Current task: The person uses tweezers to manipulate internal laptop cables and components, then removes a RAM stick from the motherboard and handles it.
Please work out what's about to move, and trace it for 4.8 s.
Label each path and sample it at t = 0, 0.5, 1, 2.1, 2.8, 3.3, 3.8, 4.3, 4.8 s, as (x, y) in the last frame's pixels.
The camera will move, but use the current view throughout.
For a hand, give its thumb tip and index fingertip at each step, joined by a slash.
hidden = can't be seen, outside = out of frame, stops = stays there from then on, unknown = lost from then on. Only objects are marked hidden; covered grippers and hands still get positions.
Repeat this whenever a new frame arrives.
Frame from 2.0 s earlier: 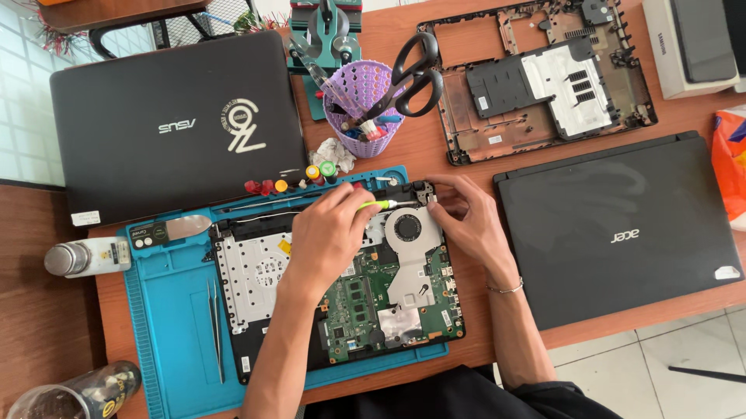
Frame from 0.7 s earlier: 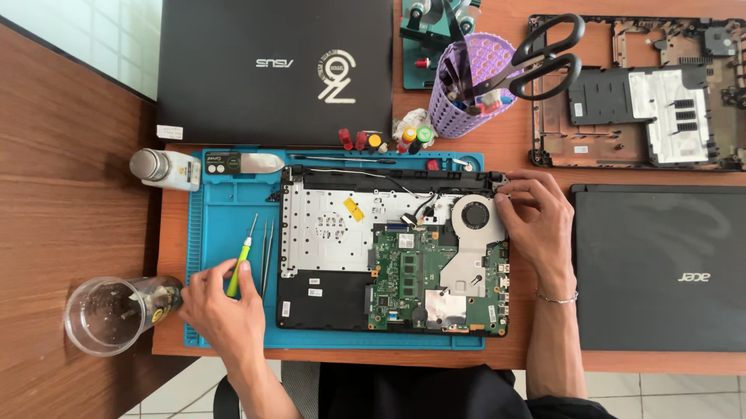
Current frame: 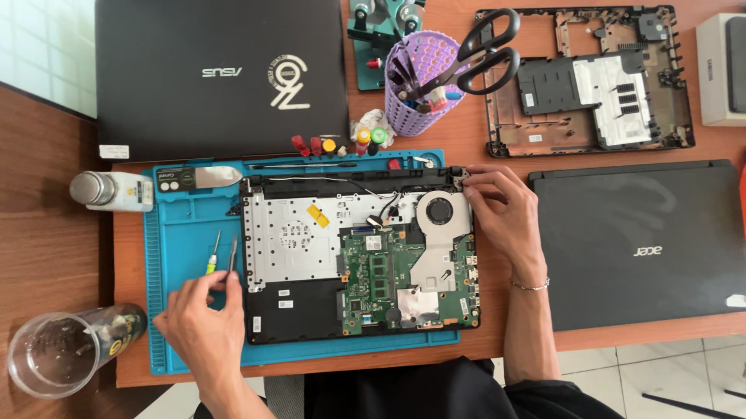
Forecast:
metal tweezers: (232, 260) (332, 226) (436, 190) stops
left hand: (235, 277)/(225, 278) (271, 255)/(264, 250) (403, 209)/(418, 192) (401, 207)/(417, 190) (404, 208)/(418, 195) (410, 206)/(420, 194) (416, 206)/(418, 195) (417, 204)/(417, 197) (409, 207)/(420, 195)

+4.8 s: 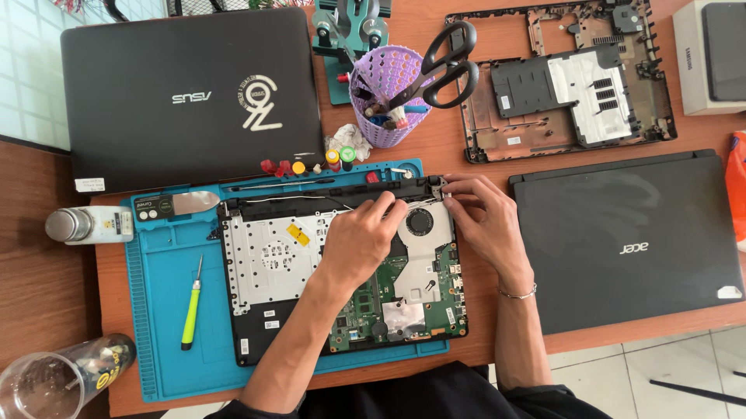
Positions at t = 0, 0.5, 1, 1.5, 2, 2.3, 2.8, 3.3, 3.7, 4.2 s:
left hand: (389, 221)/(398, 208) (388, 219)/(399, 205) (403, 217)/(399, 213) (391, 220)/(401, 204) (395, 219)/(400, 209) (396, 219)/(401, 208) (392, 223)/(402, 204) (405, 218)/(400, 212) (398, 225)/(402, 212) (394, 223)/(402, 204)

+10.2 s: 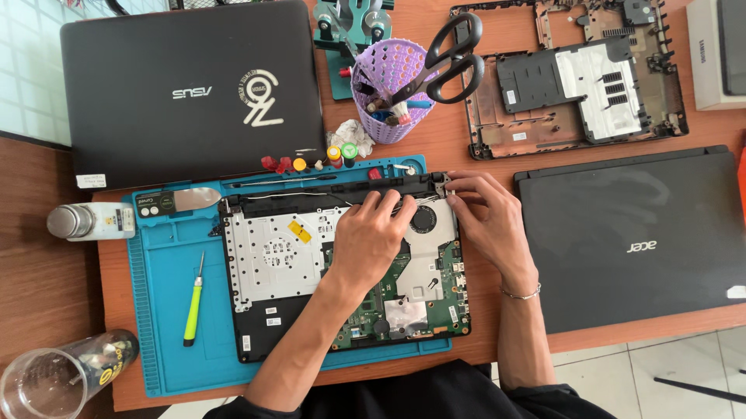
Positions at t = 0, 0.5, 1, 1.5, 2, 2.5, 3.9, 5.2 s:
metal tweezers: (418, 200) (419, 201) (421, 203) (420, 200) (420, 201) (421, 201) (417, 201) (396, 206)
left hand: (396, 220)/(405, 203) (400, 220)/(408, 201) (402, 225)/(409, 208) (400, 220)/(409, 201) (398, 221)/(409, 202) (399, 222)/(409, 204) (394, 220)/(405, 203) (392, 214)/(385, 207)

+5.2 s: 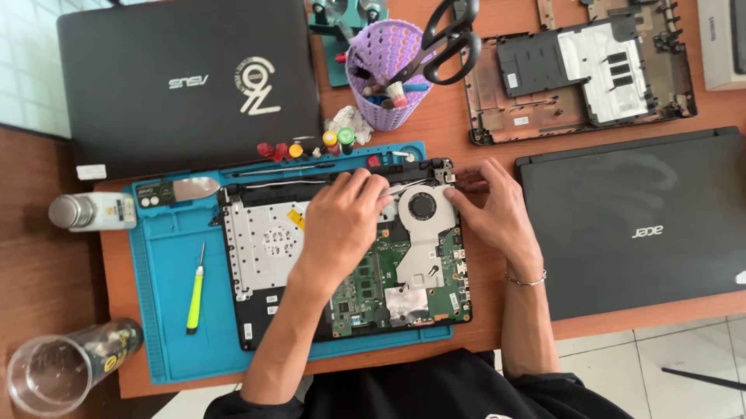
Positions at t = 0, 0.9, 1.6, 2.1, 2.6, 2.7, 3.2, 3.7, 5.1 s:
metal tweezers: (394, 191) (219, 245) (361, 174) (355, 160) (353, 140) (356, 136) (368, 132) stops
left hand: (390, 199)/(382, 192) (206, 263)/(204, 254) (351, 184)/(343, 179) (348, 171)/(344, 169) (362, 132)/(350, 130) (361, 126)/(351, 126) (373, 123)/(362, 125) (384, 125)/(370, 127) (352, 211)/(347, 211)
right hand: (447, 188)/(457, 173) (420, 204)/(423, 173) (427, 206)/(429, 171) (428, 208)/(432, 173) (427, 208)/(432, 174) (427, 210)/(432, 175) (429, 209)/(433, 174) (429, 209)/(435, 173) (402, 224)/(399, 189)

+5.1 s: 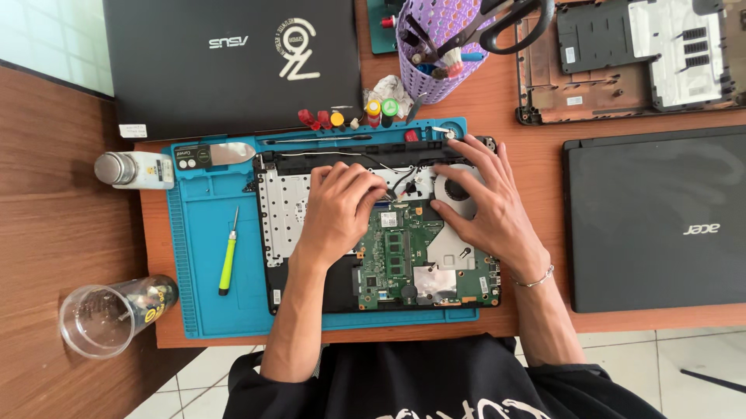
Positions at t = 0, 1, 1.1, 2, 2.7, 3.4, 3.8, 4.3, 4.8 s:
left hand: (383, 190)/(378, 190) (398, 191)/(385, 173) (405, 196)/(391, 176) (413, 184)/(412, 175) (420, 166)/(416, 160) (423, 183)/(414, 156) (452, 169)/(448, 151) (467, 149)/(462, 151) (463, 164)/(465, 148)
right hand: (434, 208)/(434, 170) (462, 180)/(481, 139) (464, 181)/(483, 139) (480, 165)/(487, 137) (499, 156)/(488, 130) (496, 157)/(495, 135) (489, 164)/(492, 140) (480, 177)/(492, 146) (481, 177)/(491, 144)

